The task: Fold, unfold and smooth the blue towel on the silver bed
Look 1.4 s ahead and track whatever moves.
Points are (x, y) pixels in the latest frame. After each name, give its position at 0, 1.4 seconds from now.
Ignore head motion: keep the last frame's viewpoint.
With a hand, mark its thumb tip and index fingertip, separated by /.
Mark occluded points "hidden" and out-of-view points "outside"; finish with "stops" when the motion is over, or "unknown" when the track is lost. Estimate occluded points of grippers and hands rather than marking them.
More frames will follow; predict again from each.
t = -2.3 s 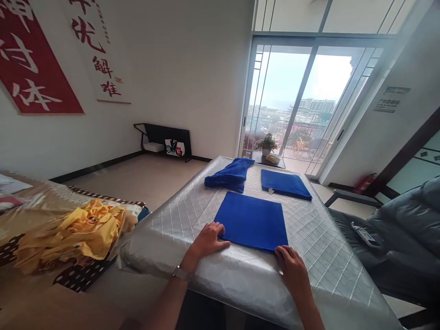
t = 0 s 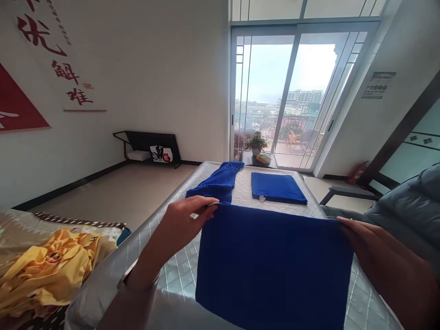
folded blue towel: (274, 268) (277, 186)
left hand: (217, 209)/(220, 205) (257, 196)/(258, 196)

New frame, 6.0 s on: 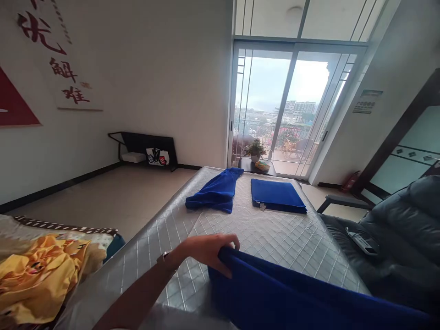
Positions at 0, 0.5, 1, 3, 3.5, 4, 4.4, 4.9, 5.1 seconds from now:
blue towel with white tag: (309, 301) (271, 300) (263, 273) (256, 257) (256, 259) (252, 256) stops
left hand: (225, 271)/(232, 251) (137, 248)/(139, 248) (187, 215)/(185, 221) (157, 261)/(156, 260) (156, 264)/(156, 260) (200, 263)/(204, 258) (250, 226)/(251, 221) (248, 229)/(245, 220) (234, 224)/(232, 216)

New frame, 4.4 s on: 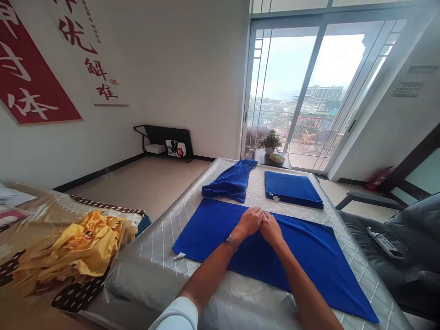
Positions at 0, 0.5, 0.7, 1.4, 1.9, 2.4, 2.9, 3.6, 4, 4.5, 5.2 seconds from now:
left hand: (262, 217)/(264, 213) (260, 219)/(258, 211) (247, 214)/(245, 206) (211, 204)/(209, 198) (219, 201)/(220, 198) (263, 219)/(263, 212) (243, 213)/(242, 206) (209, 205)/(206, 199) (210, 203)/(208, 197) (264, 223)/(263, 214) (214, 206)/(211, 199)
right hand: (263, 221)/(261, 213) (262, 222)/(263, 213) (277, 223)/(280, 215) (319, 233)/(324, 227) (312, 229)/(313, 222) (263, 221)/(262, 213) (279, 224)/(281, 215) unknown

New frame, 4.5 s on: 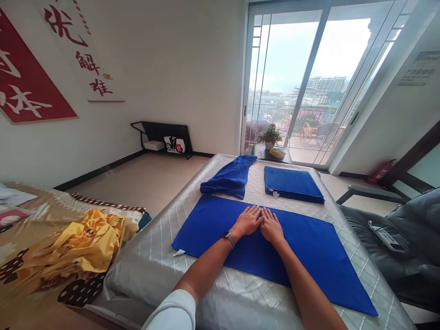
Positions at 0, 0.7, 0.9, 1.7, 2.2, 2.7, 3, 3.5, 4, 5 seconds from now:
left hand: (263, 218)/(262, 209) (213, 202)/(210, 195) (212, 202)/(209, 195) (254, 213)/(253, 205) (263, 217)/(261, 208) (222, 203)/(220, 196) (213, 201)/(209, 194) (214, 197)/(211, 193) (261, 230)/(260, 218) (247, 241)/(246, 224)
right hand: (262, 218)/(261, 209) (316, 227)/(319, 220) (320, 227)/(324, 221) (273, 218)/(273, 209) (262, 217)/(262, 208) (310, 226)/(313, 218) (320, 227)/(325, 221) (317, 224)/(320, 218) (262, 228)/(265, 217) (270, 245)/(271, 231)

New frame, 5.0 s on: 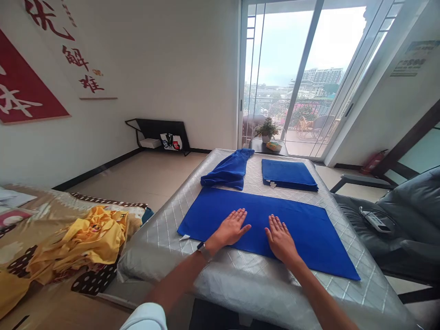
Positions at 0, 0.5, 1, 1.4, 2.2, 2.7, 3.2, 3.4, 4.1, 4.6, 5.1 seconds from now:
left hand: (247, 227)/(246, 213) (220, 228)/(217, 214) (201, 224)/(194, 212) (238, 226)/(235, 212) (224, 221)/(220, 209) (198, 216)/(192, 206) (259, 220)/(257, 208) (262, 223)/(259, 210) (201, 212)/(195, 203) (227, 207)/(224, 197) (264, 208)/(260, 199)
right hand: (268, 231)/(270, 219) (299, 247)/(303, 233) (329, 256)/(334, 245) (284, 235)/(287, 223) (299, 239)/(302, 227) (325, 248)/(328, 237) (261, 216)/(264, 207) (258, 218)/(261, 208) (321, 233)/(325, 224) (288, 217)/(290, 208) (259, 207)/(260, 200)

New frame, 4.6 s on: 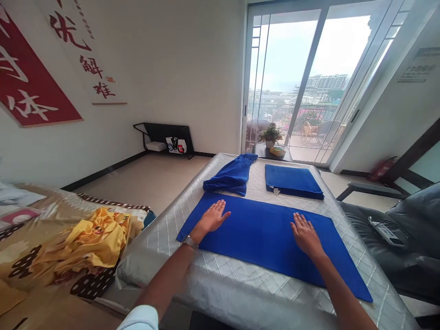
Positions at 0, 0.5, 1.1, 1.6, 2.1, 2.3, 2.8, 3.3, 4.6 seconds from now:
left hand: (229, 213)/(226, 203) (267, 215)/(263, 205) (237, 203)/(232, 196) (215, 198)/(210, 192) (214, 197)/(210, 192) (214, 197)/(210, 192) (215, 196)/(210, 191) (263, 208)/(261, 202) (213, 196)/(208, 191)
right hand: (293, 225)/(294, 216) (261, 214)/(263, 206) (288, 217)/(291, 209) (319, 222)/(324, 217) (319, 222)/(324, 217) (319, 222)/(324, 217) (320, 221)/(324, 216) (265, 212)/(266, 204) (317, 221)/(321, 216)

